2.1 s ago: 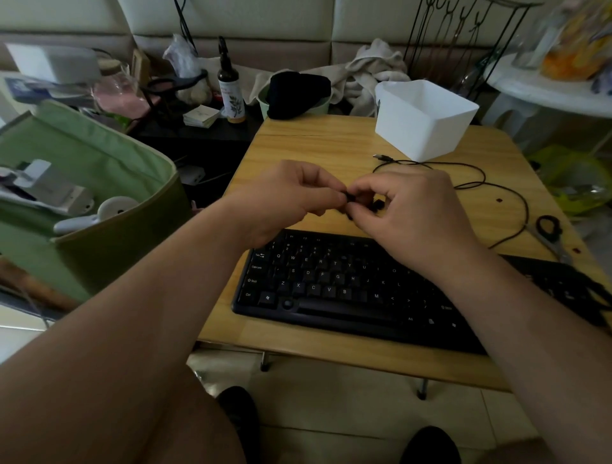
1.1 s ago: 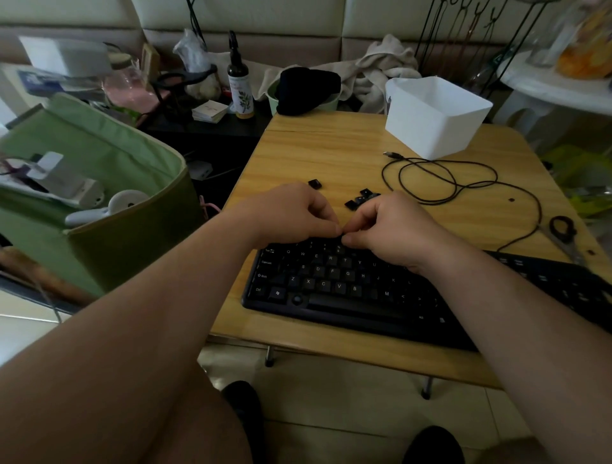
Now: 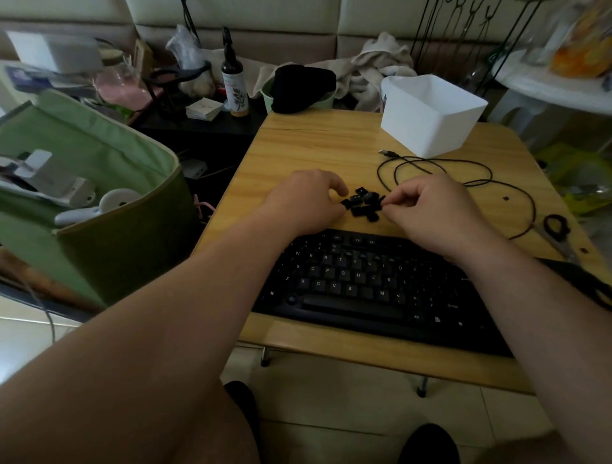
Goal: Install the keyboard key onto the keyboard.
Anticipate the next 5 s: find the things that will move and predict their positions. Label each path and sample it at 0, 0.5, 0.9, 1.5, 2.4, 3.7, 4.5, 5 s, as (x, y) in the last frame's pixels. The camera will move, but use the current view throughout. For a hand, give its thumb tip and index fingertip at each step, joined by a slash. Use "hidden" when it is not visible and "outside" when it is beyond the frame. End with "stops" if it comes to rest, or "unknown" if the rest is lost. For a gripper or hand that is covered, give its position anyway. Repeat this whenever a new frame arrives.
black keycap: (346, 203) (358, 199) (358, 206) (360, 196) (352, 241) hidden hidden hidden
black keycap: (311, 181) (311, 181) (311, 181) (311, 181) (311, 181) (311, 182) (377, 207) (378, 223)
left hand: (346, 206)/(348, 192) (354, 197)/(351, 214) (346, 202)/(351, 221) (352, 198)/(352, 212) (349, 227)/(347, 219) (313, 187)/(319, 175) (364, 208)/(377, 209) (364, 226)/(381, 225)
right hand: (383, 206)/(379, 208) (365, 215)/(358, 192) (362, 217)/(352, 197) (368, 202)/(363, 193) (354, 253)/(351, 247) (369, 221)/(370, 225) (377, 218)/(377, 204) (384, 229)/(375, 212)

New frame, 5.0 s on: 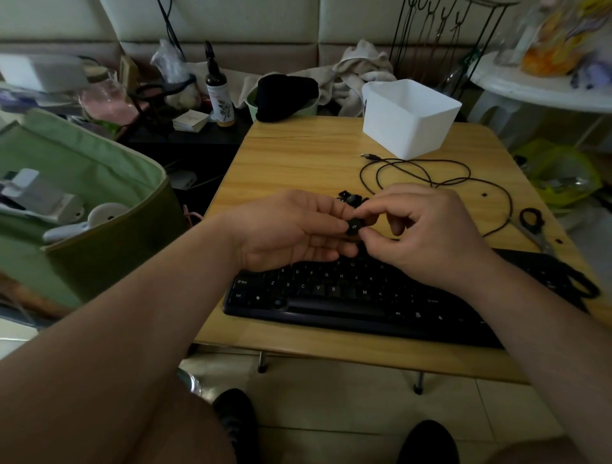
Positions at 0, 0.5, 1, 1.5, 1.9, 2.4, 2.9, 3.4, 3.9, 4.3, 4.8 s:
black keycap: (355, 225) (348, 206) (332, 216) (305, 252) (272, 299) (273, 299) (275, 296) (272, 299) stops
left hand: (344, 228)/(360, 226) (347, 221)/(354, 210) (329, 220)/(337, 224) (272, 219)/(272, 207) (268, 293)/(286, 224) (272, 299)/(289, 223) (276, 296)/(291, 214) (269, 288)/(294, 217) (263, 300)/(292, 219) (266, 300)/(292, 219) (271, 302)/(292, 218)
right hand: (363, 230)/(352, 214) (353, 219)/(351, 197) (341, 218)/(332, 202) (303, 256)/(303, 248) (267, 304)/(271, 292) (273, 296)/(276, 300) (276, 292)/(276, 303) (266, 307)/(264, 288) (265, 300)/(266, 285) (267, 296)/(270, 301) (268, 290)/(270, 299)

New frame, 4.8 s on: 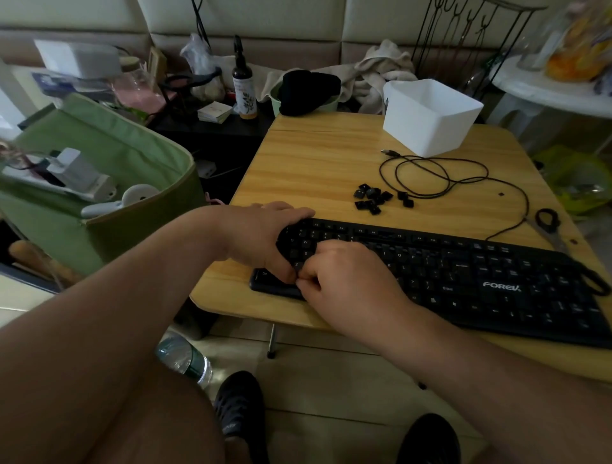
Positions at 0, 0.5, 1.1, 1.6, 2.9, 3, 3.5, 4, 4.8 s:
black keycap: hidden hidden (363, 203) (383, 193) (379, 217) (385, 214) (387, 206) (389, 198) (420, 211)
left hand: (294, 281)/(315, 206) (298, 279)/(315, 202) (360, 205)/(365, 194) (379, 193)/(380, 204) (346, 203)/(361, 203) (346, 197)/(358, 196) (352, 201)/(363, 199) (375, 202)/(384, 202) (409, 212)/(416, 216)
right hand: (294, 268)/(294, 278) (340, 233)/(335, 234) (412, 205)/(406, 206) (387, 216)/(376, 190) (377, 222)/(373, 219) (385, 216)/(381, 213) (363, 263)/(354, 254) (386, 217)/(383, 179) (425, 222)/(417, 204)

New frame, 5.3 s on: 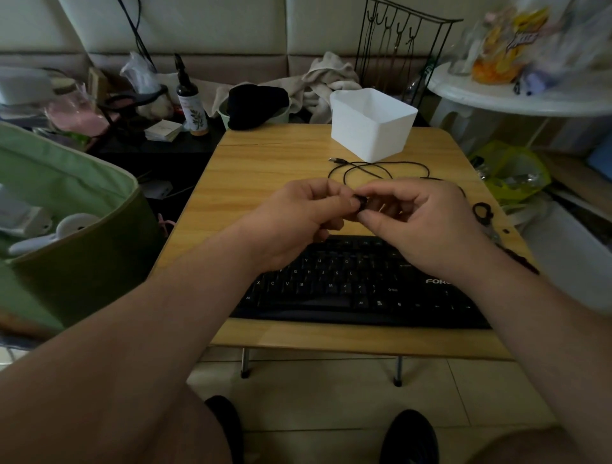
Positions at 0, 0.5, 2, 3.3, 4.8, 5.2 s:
black keycap: (361, 203) (356, 199) (338, 246) (337, 249) stops
left hand: (353, 209)/(352, 207) (345, 203)/(352, 212) (325, 236)/(327, 223) (334, 249)/(338, 223) (327, 244)/(335, 220) (339, 250)/(338, 224)
right hand: (362, 214)/(356, 189) (355, 211)/(352, 193) (336, 248)/(338, 251) (336, 249)/(331, 245) (338, 258)/(336, 241) (336, 263)/(336, 250)

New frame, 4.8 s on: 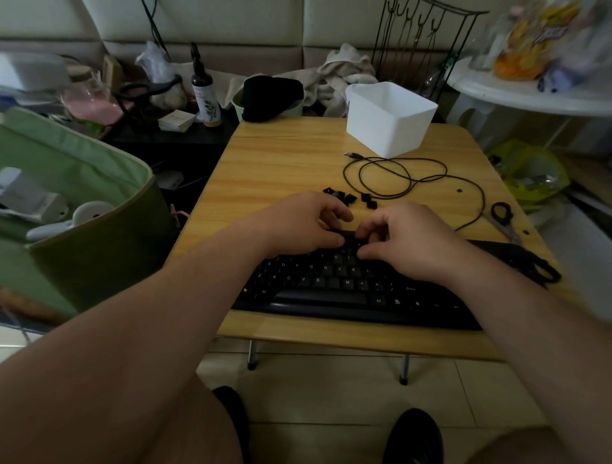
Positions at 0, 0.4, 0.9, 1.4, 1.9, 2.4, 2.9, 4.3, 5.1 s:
black keycap: (372, 205) (372, 205) (372, 205) (372, 205) (372, 205) (372, 205) (375, 206) (374, 203) (349, 211)
left hand: (344, 240)/(352, 215) (356, 246)/(354, 219) (356, 246)/(355, 217) (349, 247)/(352, 218) (351, 247)/(354, 219) (356, 242)/(355, 217) (344, 213)/(345, 204) (359, 207)/(371, 196) (338, 209)/(348, 205)
right hand: (355, 254)/(353, 237) (352, 259)/(352, 246) (352, 260)/(354, 250) (357, 249)/(351, 245) (358, 249)/(350, 245) (387, 210)/(380, 207) (372, 208)/(369, 197) (373, 214)/(370, 192) (349, 214)/(343, 203)

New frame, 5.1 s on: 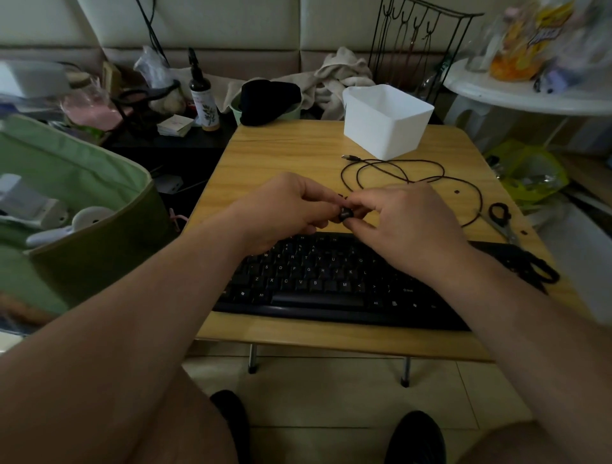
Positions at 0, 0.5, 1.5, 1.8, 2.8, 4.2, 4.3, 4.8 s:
black keycap: (345, 213) (340, 214) (529, 254) (499, 262) (491, 268) hidden hidden hidden
black keycap: hidden hidden (339, 214) (339, 214) (339, 214) hidden hidden (360, 209)
left hand: (335, 212)/(345, 208) (329, 216)/(338, 207) (456, 266)/(468, 260) (471, 267)/(481, 261) (476, 276)/(491, 261) (351, 216)/(341, 211) (349, 215)/(343, 214) (362, 199)/(363, 212)
right hand: (345, 217)/(340, 206) (343, 219)/(336, 209) (525, 263)/(522, 250) (492, 274)/(489, 262) (483, 276)/(488, 274) (456, 213)/(457, 213) (438, 209)/(439, 211) (370, 212)/(371, 179)

